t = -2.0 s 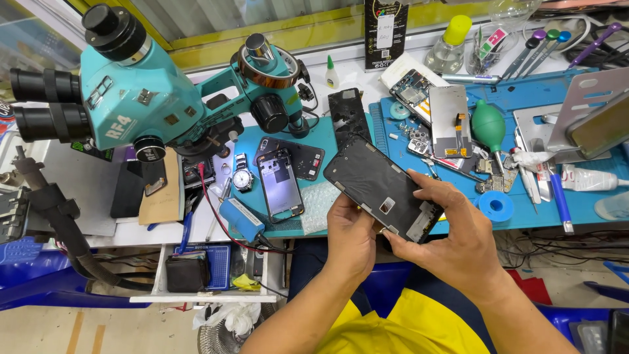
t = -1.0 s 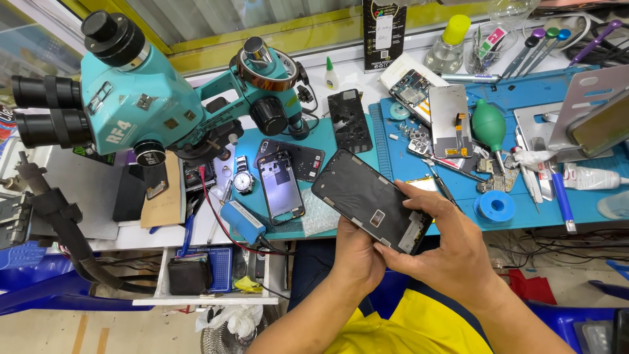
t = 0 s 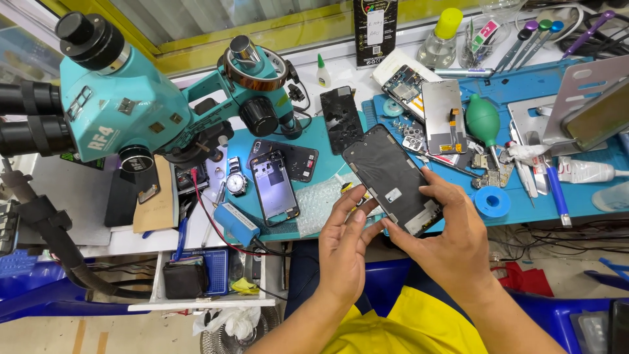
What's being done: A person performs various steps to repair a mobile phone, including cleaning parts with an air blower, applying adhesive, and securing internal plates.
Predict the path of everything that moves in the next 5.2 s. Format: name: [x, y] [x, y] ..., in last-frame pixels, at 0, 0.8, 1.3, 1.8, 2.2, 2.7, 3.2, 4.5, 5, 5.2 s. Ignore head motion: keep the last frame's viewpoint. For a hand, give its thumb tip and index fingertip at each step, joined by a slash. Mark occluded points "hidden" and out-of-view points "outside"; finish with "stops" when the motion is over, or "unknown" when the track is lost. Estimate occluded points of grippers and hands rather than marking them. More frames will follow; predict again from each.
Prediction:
black phone screen assembly: [392, 180] [365, 174] [377, 163] [379, 168] [368, 166] [394, 179] [371, 152] [377, 153] [371, 157] [365, 154]
left hand: [359, 212]/[361, 189] [376, 185]/[371, 147] [381, 190]/[385, 148] [396, 194]/[386, 149] [387, 186]/[376, 142] [414, 208]/[395, 148] [393, 167]/[377, 140] [401, 168]/[378, 139] [385, 147]/[383, 131] [374, 146]/[375, 133]
right hand: [388, 224]/[423, 192] [392, 218]/[394, 197] [379, 170]/[386, 159] [386, 175]/[382, 174] [380, 183]/[373, 185] [393, 190]/[382, 183] [364, 196]/[377, 170] [369, 186]/[370, 196] [376, 174]/[393, 151] [365, 182]/[376, 172]

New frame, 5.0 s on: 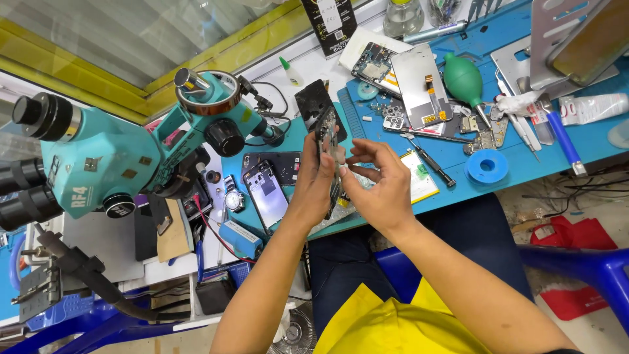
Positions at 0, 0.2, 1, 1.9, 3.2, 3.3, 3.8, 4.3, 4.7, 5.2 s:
black phone screen assembly: [329, 157] [326, 154] [337, 155] [327, 151] [352, 153] [357, 158] [356, 174] [316, 188] [325, 208] [368, 216]
green rubber air blower: [463, 81] [463, 81] [463, 81] [463, 81] [463, 81] [463, 81] [463, 81] [463, 81] [456, 80] [420, 153]
left hand: [328, 149]/[337, 128] [322, 148]/[334, 130] [337, 156]/[348, 141] [317, 144]/[335, 140] [325, 162]/[328, 136] [327, 169]/[335, 146] [327, 183]/[339, 173] [291, 202]/[302, 203] [296, 213]/[309, 213] [340, 213]/[349, 217]
right hand: [343, 171]/[355, 145] [336, 181]/[345, 168] [346, 163]/[351, 152] [348, 171]/[347, 173] [383, 170]/[374, 169] [392, 168]/[381, 169] [393, 181]/[384, 186] [439, 143]/[441, 150] [455, 84]/[477, 50] [499, 90]/[405, 135]

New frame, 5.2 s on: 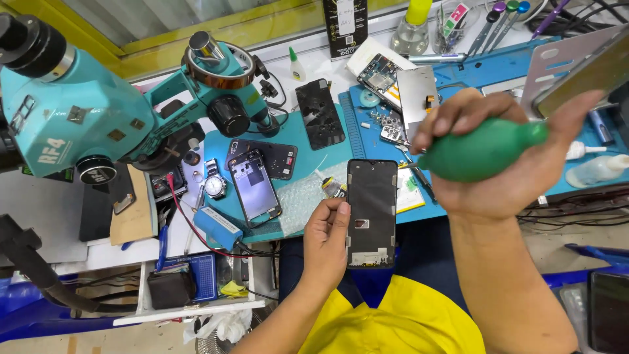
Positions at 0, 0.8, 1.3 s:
black phone screen assembly: [371, 213] [379, 220] [381, 222]
green rubber air blower: [477, 151] [454, 165] [460, 164]
left hand: [345, 207]/[351, 212] [353, 212]/[359, 219] [354, 213]/[361, 220]
right hand: [584, 101]/[465, 133] [555, 113]/[437, 157] [562, 114]/[443, 149]

